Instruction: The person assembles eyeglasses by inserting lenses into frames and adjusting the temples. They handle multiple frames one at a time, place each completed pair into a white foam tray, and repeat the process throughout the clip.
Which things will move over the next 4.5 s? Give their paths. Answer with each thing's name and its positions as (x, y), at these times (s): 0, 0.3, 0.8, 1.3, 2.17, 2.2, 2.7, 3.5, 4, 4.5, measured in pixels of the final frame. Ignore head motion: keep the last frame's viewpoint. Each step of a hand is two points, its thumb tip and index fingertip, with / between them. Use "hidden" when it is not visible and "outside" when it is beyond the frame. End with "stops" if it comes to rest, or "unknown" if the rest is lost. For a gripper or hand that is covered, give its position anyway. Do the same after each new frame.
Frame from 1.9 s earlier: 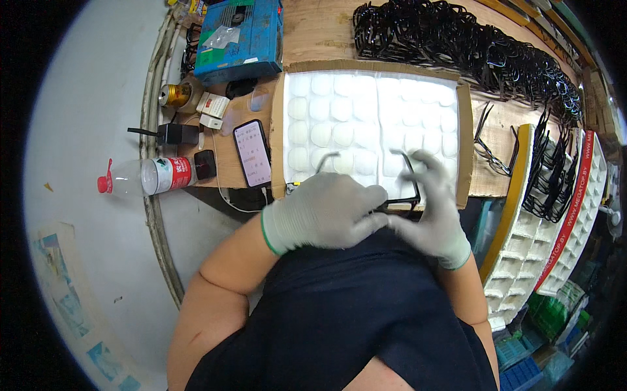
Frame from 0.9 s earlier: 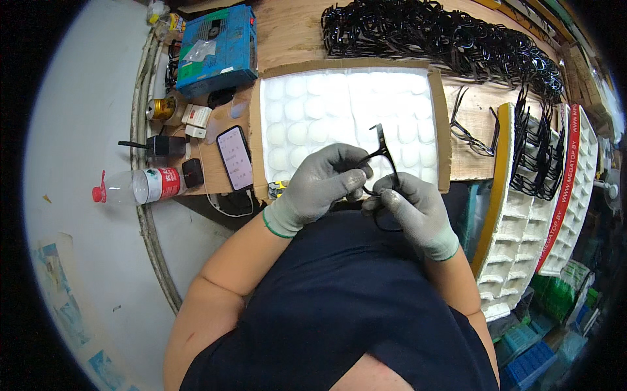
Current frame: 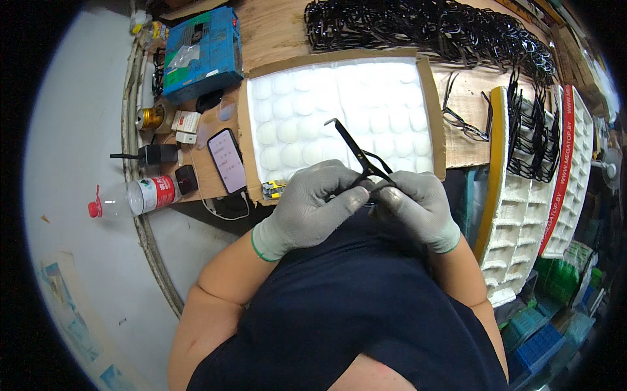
black eyeglass frame: (376, 178) (376, 174) (389, 177) (471, 127) (512, 198) (509, 196) hidden hidden hidden hidden
stacked black eyeglasses: (464, 124) (464, 124) (464, 124) (464, 124) (510, 200) (506, 198) (518, 195) stops
black eyeglass frame: hidden hidden hidden hidden hidden hidden hidden hidden (247, 61) (371, 174)
clear lens: (375, 189) (373, 182) (387, 183) hidden hidden hidden hidden hidden hidden hidden
clear lens: hidden hidden hidden hidden hidden hidden hidden hidden (393, 147) (388, 180)
left hand: (365, 195)/(361, 194) (367, 195)/(361, 191) (379, 195)/(376, 180) (364, 181)/(364, 164) (393, 198)/(398, 175) (393, 206)/(397, 170) unknown
right hand: (384, 190)/(374, 201) (382, 194)/(378, 197) (391, 198)/(387, 192) (459, 142)/(460, 124) (507, 204)/(512, 187) (507, 204)/(511, 185) (516, 203)/(522, 183) (383, 131)/(390, 124) (402, 154)/(402, 139) (397, 185)/(395, 166)

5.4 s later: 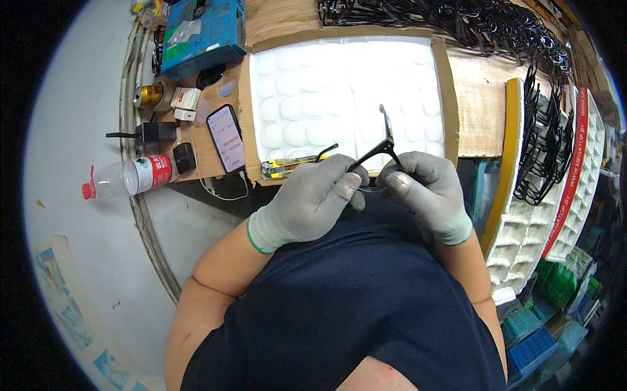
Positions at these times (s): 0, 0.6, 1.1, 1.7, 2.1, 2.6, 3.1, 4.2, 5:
black eyeglass frame: (361, 171) (370, 173) (363, 192) (371, 192) (350, 195) (392, 165) (390, 175) (375, 166) (378, 144)
clear lens: (374, 180) (387, 182) (388, 185) (392, 193) (372, 211) hidden hidden hidden hidden
clear lens: hidden hidden hidden hidden hidden (368, 181) (379, 191) (374, 172) (377, 145)
left hand: (359, 178)/(359, 185) (370, 186)/(373, 183) (371, 201)/(363, 190) (365, 209)/(354, 198) (328, 110)/(319, 102) (365, 163)/(355, 151) (373, 193)/(377, 179) (366, 174)/(361, 171) (367, 161)/(366, 153)
right hand: (391, 178)/(384, 181) (399, 183)/(393, 193) (386, 193)/(383, 199) (388, 202)/(406, 147) (384, 216)/(384, 212) (395, 191)/(391, 156) (395, 207)/(373, 199) (386, 185)/(375, 188) (387, 165)/(375, 163)

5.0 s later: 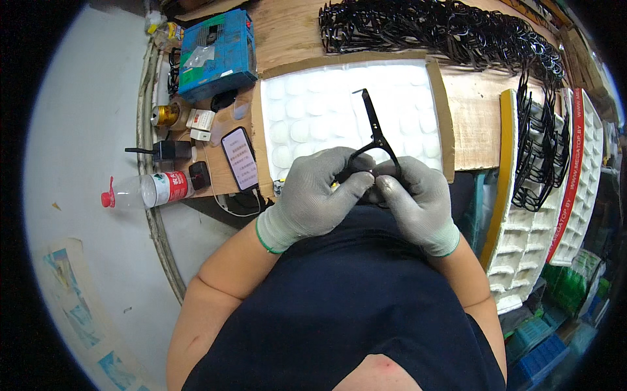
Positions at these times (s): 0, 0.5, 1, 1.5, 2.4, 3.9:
black eyeglass frame: (375, 162) (477, 129) stops
black eyeglass frame: hidden hidden (295, 26) (346, 142) (369, 187) (382, 207)
clear lens: hidden hidden (427, 129) (384, 166) (384, 194) (400, 214)
left hand: (366, 177)/(365, 170) (339, 77)/(332, 69) (312, 21)/(307, 26) (342, 157)/(347, 152) (362, 201)/(365, 199) (378, 222)/(381, 221)
right hand: (383, 180)/(374, 179) (468, 135)/(466, 129) (431, 137)/(438, 125) (395, 167)/(397, 152) (390, 192)/(387, 201) (404, 222)/(401, 224)

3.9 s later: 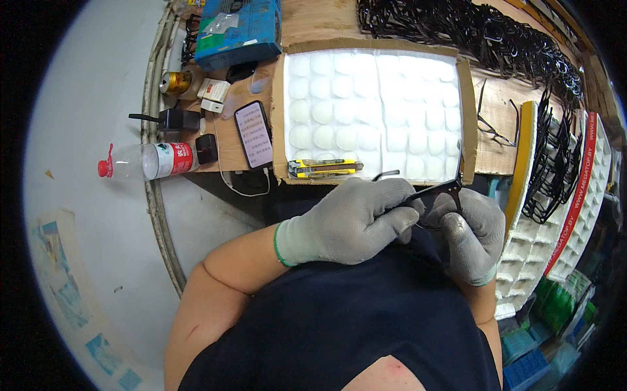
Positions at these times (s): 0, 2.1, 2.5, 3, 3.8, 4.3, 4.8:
black eyeglass frame: (416, 200) (411, 184) (401, 179) (414, 185) (484, 145) (491, 137) (497, 130)
black eyeglass frame: hidden hidden hidden hidden hidden (349, 24) (346, 96)
clear lens: (434, 210) (407, 214) hidden hidden hidden hidden hidden
clear lens: hidden (398, 187) (396, 188) (411, 195) hidden hidden hidden
left hand: (411, 216)/(411, 215) (390, 169)/(389, 160) (392, 189)/(387, 177) (404, 203)/(400, 192) (403, 147)/(405, 128) (354, 8)/(353, 13) (347, 100)/(350, 92)
right hand: (442, 219)/(434, 221) (407, 197)/(397, 178) (411, 195)/(391, 197) (421, 195)/(405, 199) (480, 154)/(477, 139) (479, 135)/(480, 118) (429, 127)/(433, 122)

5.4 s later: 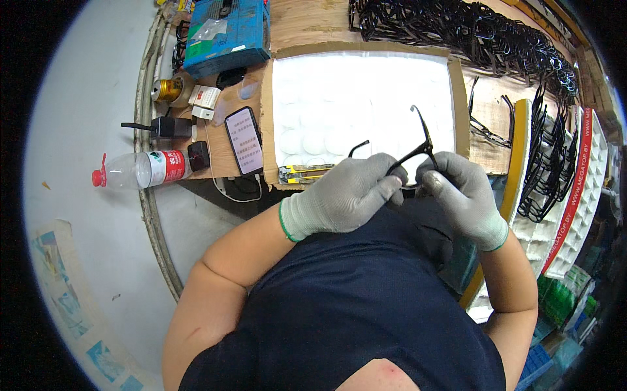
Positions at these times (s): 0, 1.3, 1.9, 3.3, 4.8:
black eyeglass frame: (490, 138) (490, 138) (490, 138) (490, 138) (519, 207)
black eyeglass frame: (491, 132) (491, 132) (491, 132) (491, 132) (523, 204)
black eyeglass frame: (400, 170) (375, 163) (377, 158) (397, 179) (518, 197)
clear lens: (415, 178) (393, 165) (385, 188) (399, 208) hidden
clear lens: hidden hidden (291, 112) (394, 181) hidden
left hand: (397, 179)/(397, 179) (373, 178)/(366, 173) (293, 117)/(282, 101) (383, 178)/(383, 172) (424, 198)/(423, 187)
right hand: (426, 175)/(421, 171) (389, 179)/(400, 181) (390, 205)/(385, 171) (403, 190)/(393, 195) (524, 202)/(526, 190)

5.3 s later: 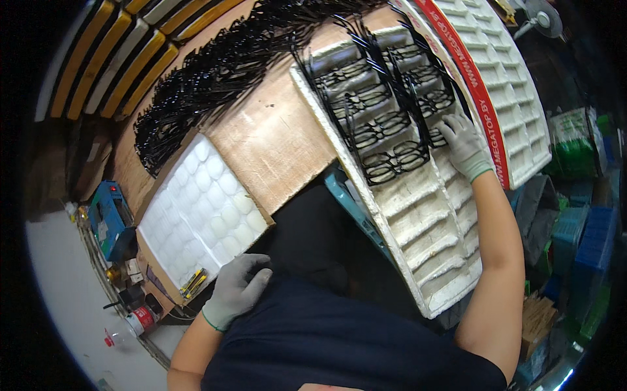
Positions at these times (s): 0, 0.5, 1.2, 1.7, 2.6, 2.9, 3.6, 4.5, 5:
black eyeglass frame: hidden hidden (138, 165) (142, 291) (177, 283) (180, 278) (181, 286) (183, 298) (188, 282)
yellow utility knife: (194, 282) (194, 282) (197, 286) (198, 284) (164, 242) stops
clear lens: hidden hidden hidden hidden (219, 225) (211, 288) (190, 286) (189, 300) (192, 277)
left hand: (267, 273)/(265, 260) (152, 187)/(149, 185) (133, 159)/(139, 162) (143, 294)/(143, 287) (175, 291)/(181, 282) (180, 293)/(188, 285) (175, 296)/(188, 292) (185, 310)/(190, 306) (189, 293)/(188, 292)
right hand: (453, 140)/(442, 126) (395, 194)/(390, 174) (210, 275)/(211, 270) (213, 271)/(208, 264) (224, 228)/(224, 220) (216, 284)/(207, 270) (186, 283)/(194, 284) (188, 313)/(201, 309) (196, 290)/(205, 281)

